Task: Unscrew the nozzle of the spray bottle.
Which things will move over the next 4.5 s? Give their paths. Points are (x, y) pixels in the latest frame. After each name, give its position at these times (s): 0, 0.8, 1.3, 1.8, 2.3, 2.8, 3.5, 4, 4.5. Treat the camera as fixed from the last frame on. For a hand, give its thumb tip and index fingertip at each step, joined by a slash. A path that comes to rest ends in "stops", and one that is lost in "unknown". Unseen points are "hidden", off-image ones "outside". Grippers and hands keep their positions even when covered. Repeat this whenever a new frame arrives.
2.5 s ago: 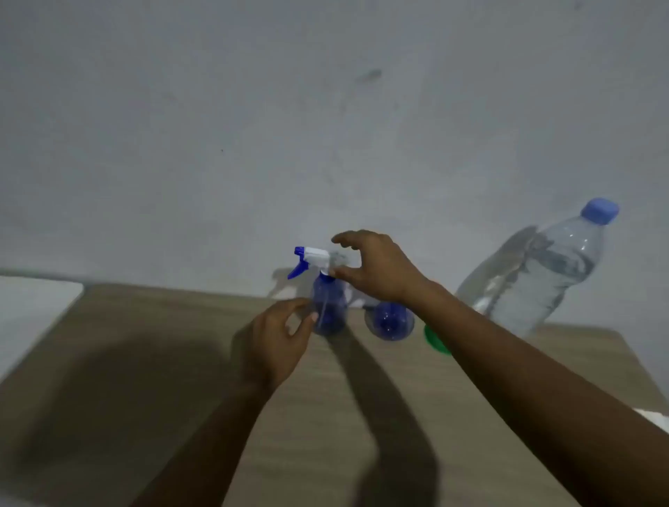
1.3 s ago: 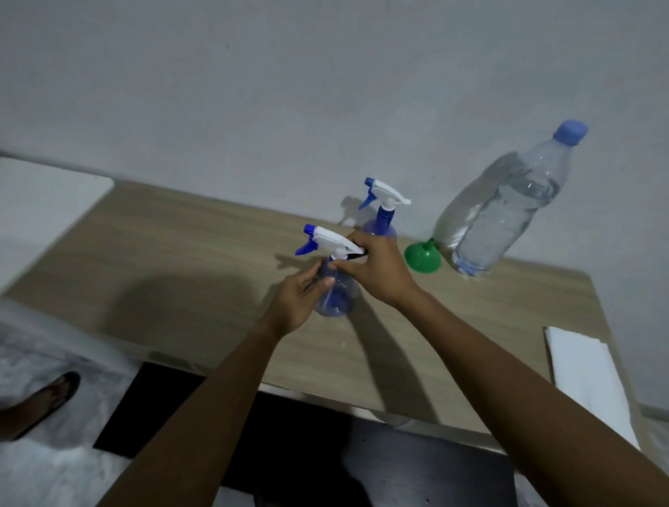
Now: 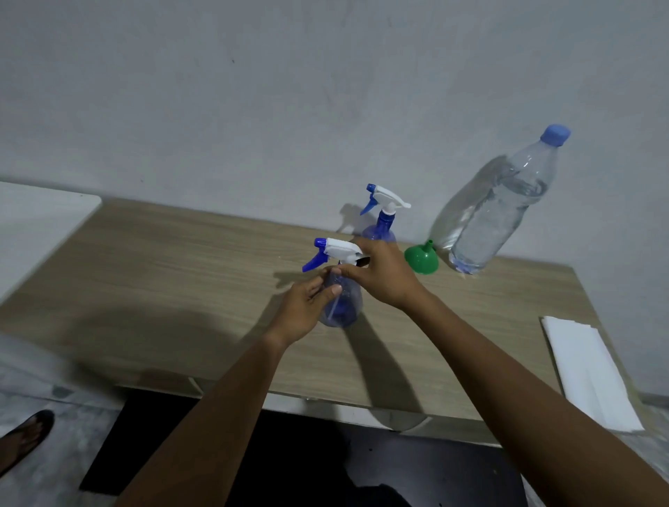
white and blue spray nozzle with tube: (339, 251) (337, 246) (337, 244) (336, 250) (337, 244) (334, 246) (334, 254) (368, 148) (360, 249)
left hand: (336, 289)/(340, 273) (334, 288)/(337, 273) (332, 290)/(333, 273) (334, 289)/(335, 270) (334, 289)/(336, 267) (333, 290)/(333, 269) (335, 288)/(336, 269) (349, 292)/(329, 258) (347, 303)/(345, 277)
right hand: (334, 268)/(342, 259) (332, 268)/(343, 265) (331, 270)/(343, 268) (341, 276)/(339, 256) (346, 270)/(344, 269) (337, 274)/(342, 258) (336, 271)/(339, 260) (368, 184)/(372, 172) (363, 263)/(371, 249)

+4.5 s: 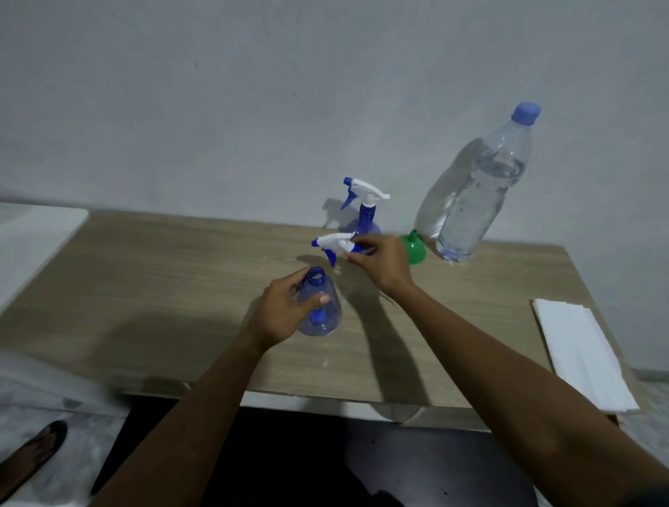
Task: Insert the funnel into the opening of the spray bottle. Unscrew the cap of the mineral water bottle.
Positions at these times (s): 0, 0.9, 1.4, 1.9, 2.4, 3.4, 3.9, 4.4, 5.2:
translucent blue conical spray bottle body: (318, 305) (316, 303) (335, 299) (332, 301) (325, 310) (316, 310) (335, 316) (396, 310) (396, 310)
white and blue spray nozzle with tube: (336, 244) (328, 270) stops
green plastic funnel: (414, 248) (414, 248) (405, 245) (399, 239) (357, 235) (336, 262) stops
large clear mineral water bottle: (483, 191) (483, 191) (483, 191) (483, 191) (483, 191) (483, 191) (483, 191) (483, 191) (486, 222)
light blue bottle cap: (526, 113) (526, 113) (526, 113) (526, 113) (526, 113) (526, 113) (526, 113) (526, 113) (546, 150)
left hand: (326, 299)/(323, 273) (325, 302)/(320, 274) (341, 302)/(338, 276) (343, 304)/(339, 277) (339, 303)/(341, 271) (335, 303)/(338, 280) (346, 306)/(337, 276) (403, 321)/(386, 315) (526, 221)/(484, 177)
right hand: (343, 257)/(351, 243) (340, 278)/(341, 268) (401, 242)/(417, 234) (408, 239)/(414, 238) (354, 264)/(363, 245) (339, 293)/(338, 262) (365, 289)/(363, 267) (452, 237)/(458, 224) (528, 162)/(541, 159)

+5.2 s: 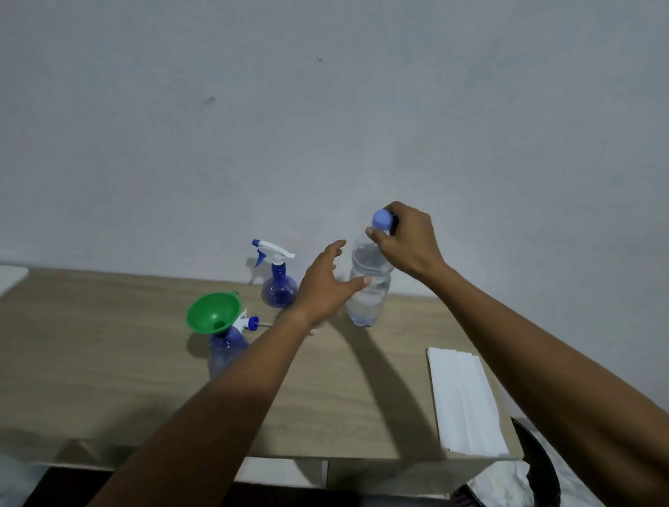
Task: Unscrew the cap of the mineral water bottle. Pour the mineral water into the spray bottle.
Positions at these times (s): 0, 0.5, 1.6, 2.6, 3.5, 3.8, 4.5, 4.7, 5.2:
large clear mineral water bottle: (369, 276) (339, 321) (336, 323) (336, 322) (336, 321) (335, 316) (336, 316) (336, 314) (309, 324)
light blue bottle cap: (383, 220) (344, 255) (341, 252) (339, 251) (377, 258) (368, 368) (367, 391) stops
left hand: (369, 275)/(343, 239) (344, 307)/(336, 268) (342, 307)/(333, 264) (342, 305)/(331, 265) (344, 307)/(332, 268) (344, 309)/(329, 269) (338, 308)/(326, 266) (312, 310)/(307, 290) (220, 369)/(196, 368)
right hand: (370, 229)/(382, 226) (330, 270)/(339, 262) (329, 262)/(336, 254) (320, 259)/(338, 254) (370, 262)/(369, 253) (363, 374)/(365, 366) (333, 354)/(366, 300) (311, 333)/(350, 273) (279, 339)/(317, 288)

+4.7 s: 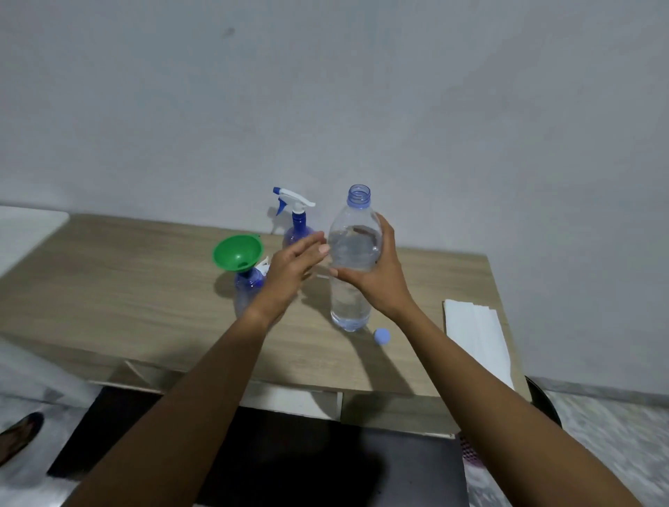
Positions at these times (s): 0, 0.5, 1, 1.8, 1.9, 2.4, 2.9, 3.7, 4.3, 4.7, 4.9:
translucent blue conical spray bottle body: (248, 293) (248, 293) (228, 298) (223, 302) (223, 303) (229, 302) stops
large clear mineral water bottle: (354, 262) (321, 271) (307, 271) (318, 294) (322, 296) (334, 303) (340, 308) (344, 308) stops
left hand: (330, 253)/(326, 235) (244, 306)/(222, 304) (253, 295)/(250, 277) stops
right hand: (329, 274)/(370, 219) (299, 280)/(336, 232) (279, 271)/(320, 233) (283, 289)/(281, 237) (285, 291)/(282, 243) (292, 297)/(286, 259) (295, 303)/(280, 265) (298, 300)/(283, 267) stops

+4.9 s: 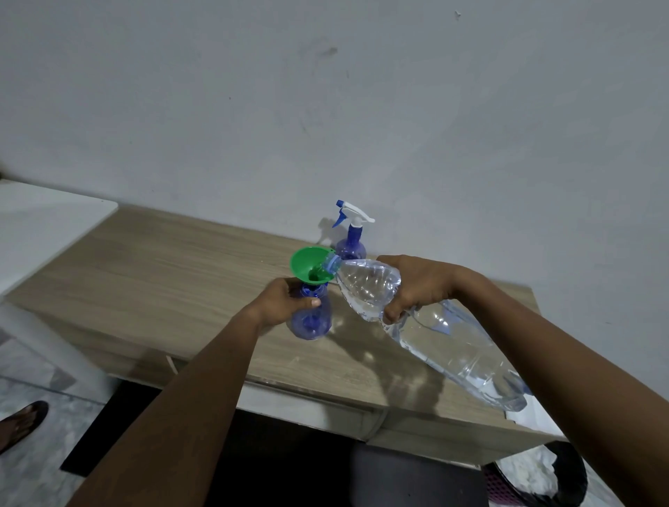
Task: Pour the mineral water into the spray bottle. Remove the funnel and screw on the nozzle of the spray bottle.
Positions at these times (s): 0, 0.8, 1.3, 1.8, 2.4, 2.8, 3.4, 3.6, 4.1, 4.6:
translucent blue conical spray bottle body: (310, 312) (310, 313) (311, 312) (312, 312) (312, 317) (307, 319) (286, 298) stops
green plastic funnel: (313, 266) (313, 266) (313, 266) (313, 266) (313, 266) (324, 264) (327, 314) (330, 310) (338, 312) (338, 312)
large clear mineral water bottle: (428, 329) (427, 328) (402, 283) (416, 269) (417, 261) stops
left hand: (318, 304)/(318, 289) (319, 306)/(317, 290) (316, 306)/(318, 291) (315, 306)/(318, 291) (318, 307)/(322, 292) (311, 312)/(319, 293) (289, 294)/(295, 270) stops
right hand: (384, 319)/(368, 286) (384, 319)/(366, 282) (381, 281)/(395, 233) (393, 267)/(443, 232) (315, 307)/(341, 265) (317, 293)/(338, 255) (319, 324)/(341, 303) (323, 321)/(335, 309) (326, 282)/(345, 265) (315, 278)/(321, 272)

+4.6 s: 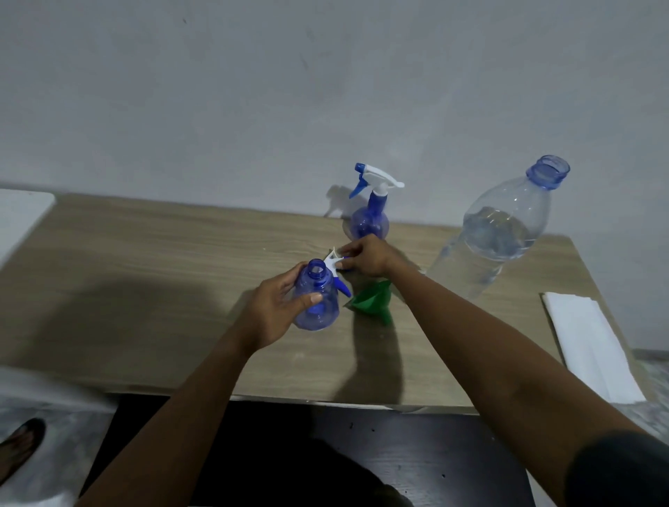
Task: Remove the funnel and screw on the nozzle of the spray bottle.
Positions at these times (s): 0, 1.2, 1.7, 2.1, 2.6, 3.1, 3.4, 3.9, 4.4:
white and blue spray nozzle with tube: (334, 263) (328, 125) (318, 212) (323, 242) (325, 248) (310, 250) (305, 242) stops
left hand: (318, 298)/(319, 267) (315, 300)/(316, 270) (318, 298)/(321, 277) (309, 297)/(317, 268) (306, 297)/(312, 264) (321, 297)/(319, 282) (315, 300)/(317, 269) stops
right hand: (337, 265)/(340, 254) (332, 168)/(331, 148) (315, 240)/(314, 232) (323, 264)/(314, 249) (325, 270)/(314, 257) (314, 277)/(319, 260) (308, 272)/(322, 259) (308, 272)/(323, 258) (305, 269)/(324, 265)

